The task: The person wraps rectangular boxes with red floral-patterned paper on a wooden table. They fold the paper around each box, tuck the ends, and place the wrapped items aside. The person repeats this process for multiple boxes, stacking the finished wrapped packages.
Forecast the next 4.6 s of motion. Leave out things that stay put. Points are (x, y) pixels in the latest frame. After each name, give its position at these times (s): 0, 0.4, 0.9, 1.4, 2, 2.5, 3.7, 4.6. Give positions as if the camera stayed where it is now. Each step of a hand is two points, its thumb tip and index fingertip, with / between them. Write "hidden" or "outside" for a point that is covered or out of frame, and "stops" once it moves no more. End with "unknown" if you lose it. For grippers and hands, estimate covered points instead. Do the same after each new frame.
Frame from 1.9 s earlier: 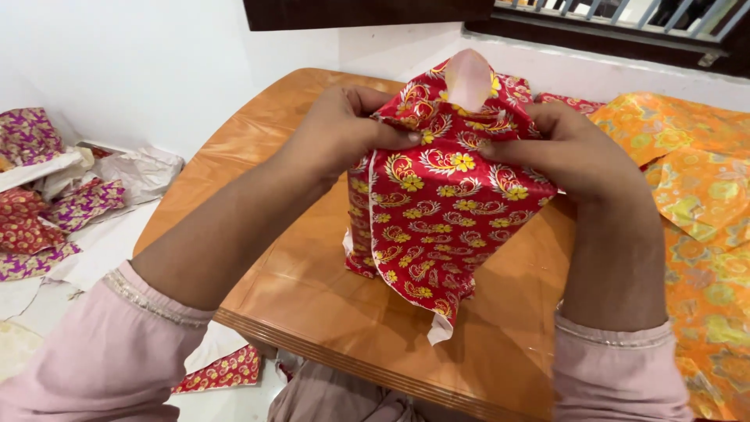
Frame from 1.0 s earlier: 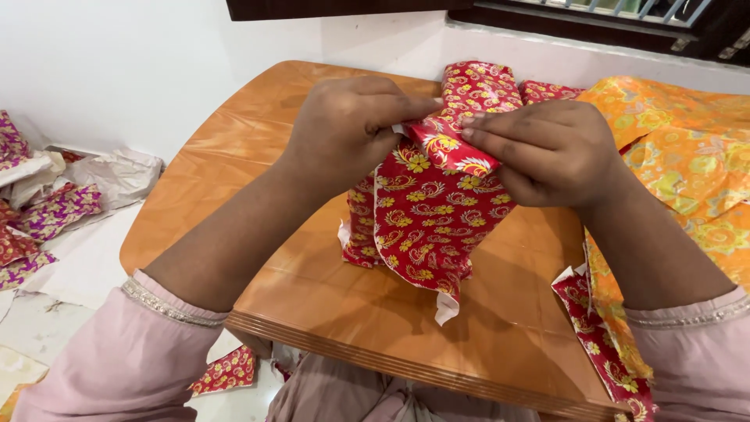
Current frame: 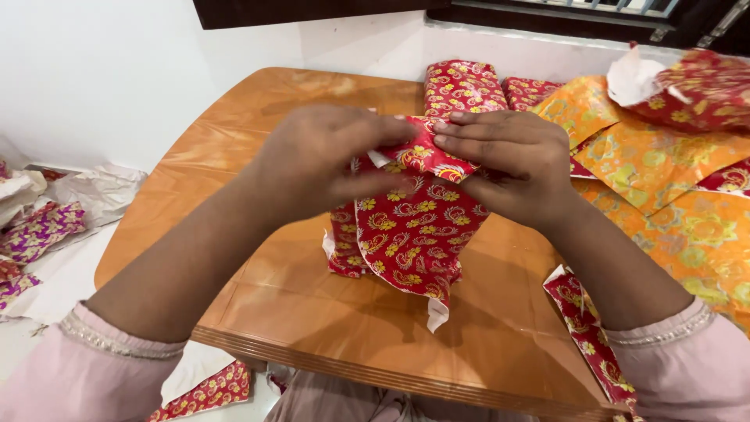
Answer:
box wrapped in red floral paper: (408, 211) (405, 208) (408, 205) (409, 202) (463, 80) (438, 108) (429, 144) (429, 146)
left hand: (394, 186)/(403, 129) (378, 166)/(401, 152) (411, 155)/(412, 104) (406, 156)/(406, 84) (499, 195)/(418, 149) (451, 194)/(392, 154) (398, 231)/(374, 170) (400, 127)/(362, 75)
right hand: (454, 173)/(443, 142) (453, 165)/(437, 155) (441, 160)/(433, 153) (416, 172)/(414, 110) (546, 90)/(521, 71) (479, 169)/(450, 153) (426, 174)/(548, 137) (469, 113)/(604, 75)

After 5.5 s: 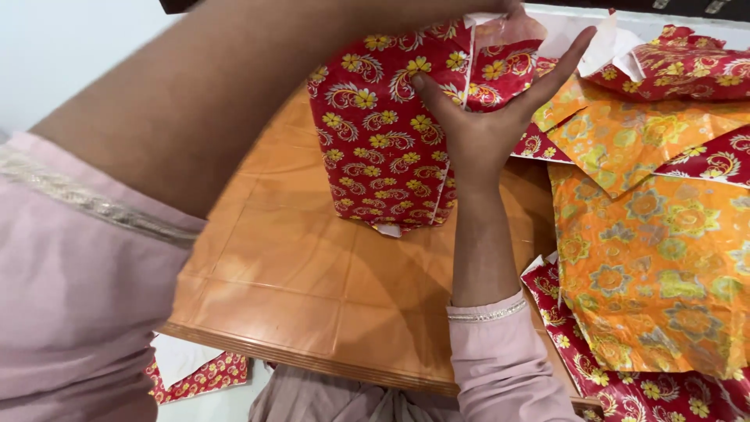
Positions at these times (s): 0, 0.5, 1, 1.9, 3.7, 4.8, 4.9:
box wrapped in red floral paper: (396, 127) (394, 141) (399, 144) (407, 137) (392, 128) (386, 139) (385, 139)
left hand: (475, 83)/(468, 42) (466, 92)/(473, 50) (512, 96)/(505, 49) (487, 78)/(475, 46) (260, 30)/(244, 28) (295, 127)/(302, 83) (304, 131)/(306, 81)
right hand: (418, 88)/(577, 47) (419, 92)/(576, 56) (418, 94)/(578, 55) (412, 83)/(533, 46) (440, 75)/(461, 64) (452, 83)/(463, 73) (453, 83)/(463, 75)

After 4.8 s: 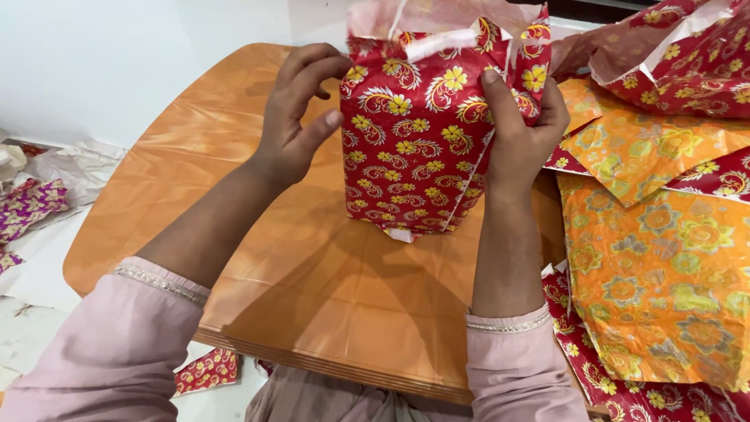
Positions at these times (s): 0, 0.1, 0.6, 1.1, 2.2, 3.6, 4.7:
box wrapped in red floral paper: (424, 129) (423, 130) (421, 132) (428, 130) (427, 130) (424, 152) (425, 210)
left hand: (336, 113)/(342, 69) (345, 118)/(347, 67) (369, 104)/(373, 74) (403, 90)/(403, 84) (393, 84)/(346, 9) (380, 99)/(402, 95) (394, 243)/(364, 169)
right hand: (495, 76)/(505, 67) (495, 76)/(504, 68) (495, 77)/(502, 68) (503, 84)/(520, 67) (556, 94)/(563, 45) (479, 144)/(485, 107) (446, 254)/(456, 252)

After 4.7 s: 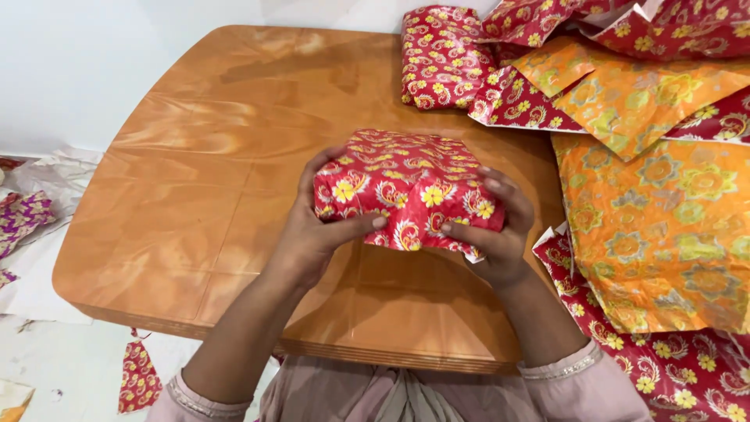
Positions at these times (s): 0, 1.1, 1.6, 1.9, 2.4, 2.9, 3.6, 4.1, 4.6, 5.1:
box wrapped in red floral paper: (408, 190) (464, 96) (478, 69) (487, 51) (503, 19) (410, 74) (461, 143) (467, 107) (414, 129) (427, 76)
left hand: (379, 228)/(340, 152) (434, 141)/(397, 74) unknown
right hand: (433, 232)/(443, 230) (543, 116)/(550, 91) unknown

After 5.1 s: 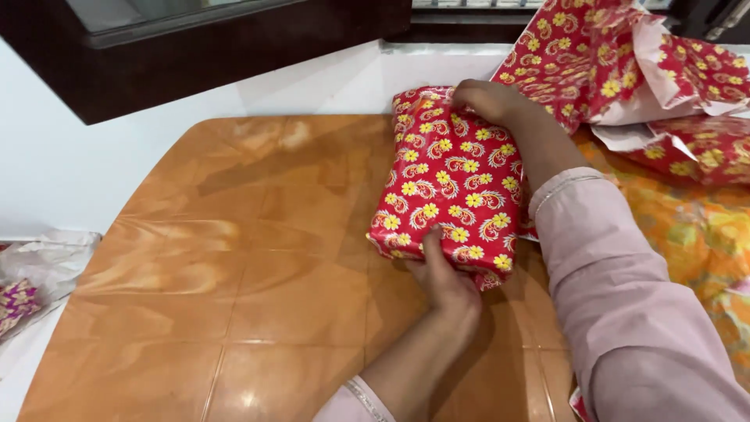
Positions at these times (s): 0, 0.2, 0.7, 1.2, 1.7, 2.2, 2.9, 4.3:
box wrapped in red floral paper: (451, 185) (443, 180) (444, 179) (449, 183) (450, 183) (466, 188) (458, 191) (477, 134)
left hand: (433, 229)/(409, 226) (435, 224)/(409, 222) (439, 230)/(414, 227) (441, 224)/(426, 219) (406, 210)/(440, 214) (430, 278)/(396, 243) (399, 254)/(417, 226) (449, 177)/(435, 131)
right hand: (460, 100)/(454, 98) (439, 106)/(438, 105) (437, 153)/(442, 94) (482, 297)/(453, 222) (461, 283)/(453, 230) (463, 255)/(465, 229) (461, 267)/(460, 231) (513, 147)/(521, 149)

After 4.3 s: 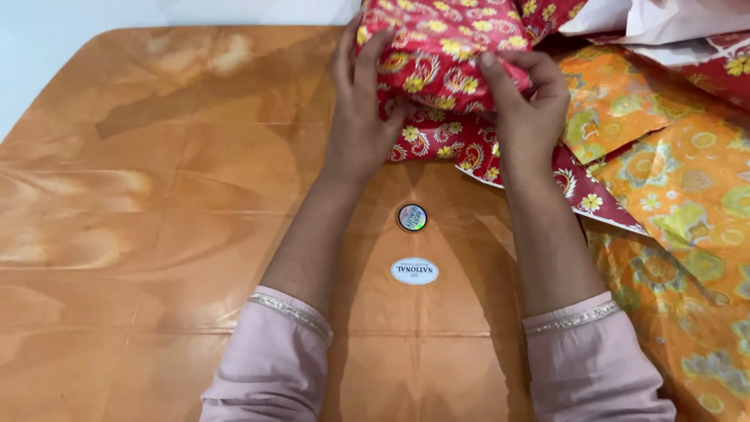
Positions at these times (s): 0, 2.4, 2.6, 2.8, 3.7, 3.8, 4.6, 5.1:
cream and orange sweets box: hidden hidden (172, 297) outside outside outside hidden hidden
left hand: (407, 107)/(386, 39) (305, 251)/(336, 192) (172, 269)/(203, 205) (60, 318)/(41, 286) (16, 337)/outside (20, 335)/outside (455, 403)/(481, 388) outside

